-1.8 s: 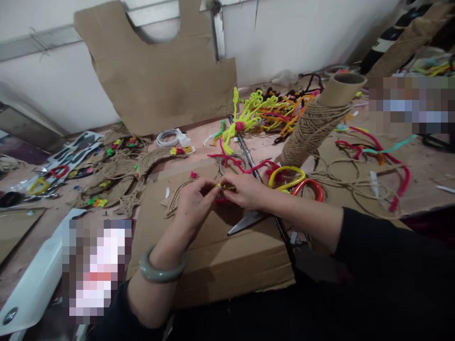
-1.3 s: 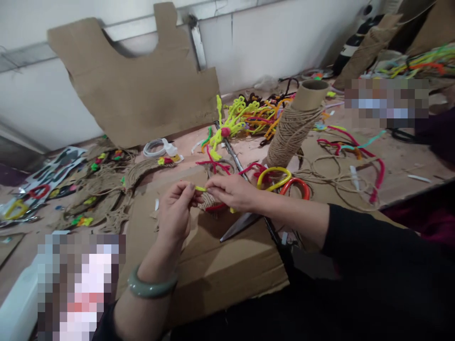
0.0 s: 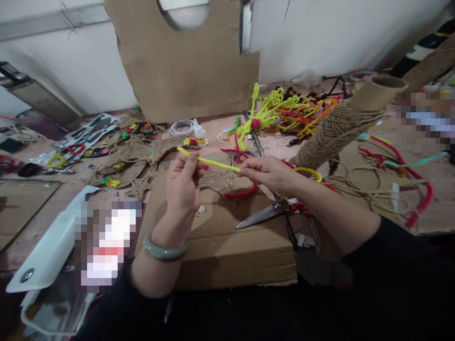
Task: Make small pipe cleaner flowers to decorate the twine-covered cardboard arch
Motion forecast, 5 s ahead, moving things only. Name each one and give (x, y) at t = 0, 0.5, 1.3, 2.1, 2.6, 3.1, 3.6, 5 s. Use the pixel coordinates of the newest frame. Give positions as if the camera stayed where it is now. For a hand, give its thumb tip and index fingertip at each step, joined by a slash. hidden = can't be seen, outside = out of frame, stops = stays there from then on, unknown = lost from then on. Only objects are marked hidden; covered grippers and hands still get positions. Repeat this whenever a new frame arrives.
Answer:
neon yellow pipe cleaner: (231, 169) (224, 153) (215, 149) (217, 232) (272, 201) (282, 220) (278, 219) (277, 217)
left hand: (198, 153)/(199, 158) (155, 149)/(155, 151) (157, 149)/(161, 151) (248, 176)/(244, 187) (269, 220)/(266, 230) (237, 174)/(234, 177) stops
right hand: (239, 173)/(241, 180) (257, 152)/(264, 160) (286, 121)/(275, 132) (241, 160)/(239, 165) (284, 120)/(288, 126) (234, 175)/(232, 170) (242, 176)/(239, 180) (241, 176)/(239, 178)

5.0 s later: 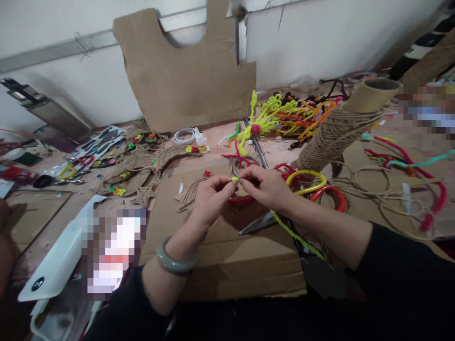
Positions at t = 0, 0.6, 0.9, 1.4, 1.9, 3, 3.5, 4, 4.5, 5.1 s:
neon yellow pipe cleaner: (280, 223) (280, 222) (280, 225) (282, 226) (281, 226) (283, 227) (283, 224) (282, 225) (278, 228) (273, 235)
left hand: (238, 183)/(237, 184) (231, 175)/(230, 179) (237, 182)/(236, 178) (233, 179)/(234, 178) (235, 180)/(235, 179) (233, 181)/(234, 178) (236, 182)/(234, 186) (238, 189)/(238, 190) (234, 188)/(235, 190) (237, 189)/(236, 189)

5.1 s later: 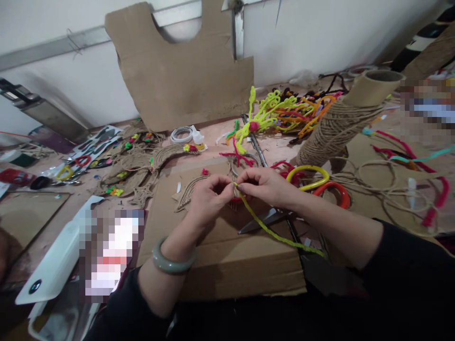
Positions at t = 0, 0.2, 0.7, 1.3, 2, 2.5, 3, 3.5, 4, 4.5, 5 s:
neon yellow pipe cleaner: (272, 234) (268, 238) (269, 241) (265, 253) (275, 229) (280, 221) (283, 225) (293, 237) (294, 229) (295, 226) (295, 224)

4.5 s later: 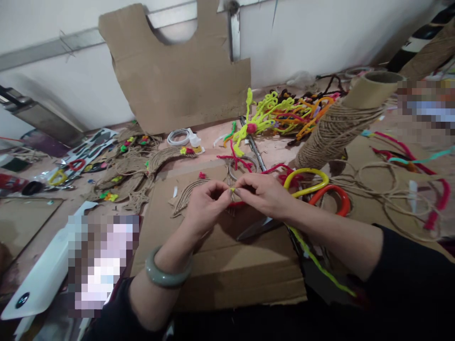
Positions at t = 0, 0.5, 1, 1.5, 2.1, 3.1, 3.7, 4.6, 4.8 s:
neon yellow pipe cleaner: (295, 233) (295, 231) (300, 237) (297, 245) (264, 260) (215, 262) (218, 264) (226, 253) (224, 256)

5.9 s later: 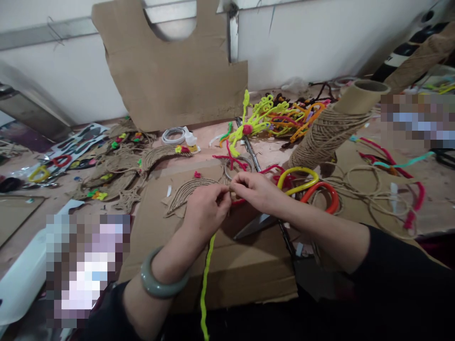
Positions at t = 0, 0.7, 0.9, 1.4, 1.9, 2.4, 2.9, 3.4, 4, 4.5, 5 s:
neon yellow pipe cleaner: (207, 265) (211, 258) (216, 254) (223, 257) (229, 260) (231, 268) (239, 268) (219, 275) (219, 264) (232, 254) (231, 263)
left hand: (226, 193)/(230, 196) (233, 189)/(228, 190) (229, 185)/(225, 186) (230, 188)/(227, 188) (232, 189)/(230, 189) (235, 191)/(230, 186) (232, 193)/(228, 191) (233, 196)/(229, 197) (231, 195)/(233, 194) (229, 188)/(227, 189) (231, 186)/(228, 189)

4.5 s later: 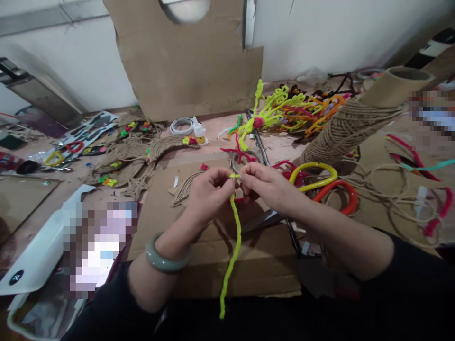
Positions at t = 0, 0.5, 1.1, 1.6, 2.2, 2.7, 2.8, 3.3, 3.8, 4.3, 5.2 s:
neon yellow pipe cleaner: (237, 246) (237, 255) (235, 248) (262, 236) (255, 246) (217, 217) (220, 226) (198, 250) (198, 254) (210, 238) (215, 234)
left hand: (237, 181)/(235, 182) (240, 179)/(236, 182) (233, 175)/(229, 175) (235, 178)/(231, 176) (236, 178)/(235, 182) (237, 182)/(237, 184) (238, 184)/(236, 185) (240, 185)/(235, 189) (241, 187)/(235, 190) (236, 187)/(236, 188) (239, 180)/(235, 182)
right hand: (239, 177)/(241, 182) (242, 178)/(240, 182) (232, 186)/(235, 190) (238, 181)/(241, 185) (242, 184)/(241, 186) (241, 182)/(239, 183) (241, 182)/(240, 183) (246, 187)/(234, 188) (245, 185)/(243, 190) (241, 180)/(243, 189) (238, 180)/(240, 182)

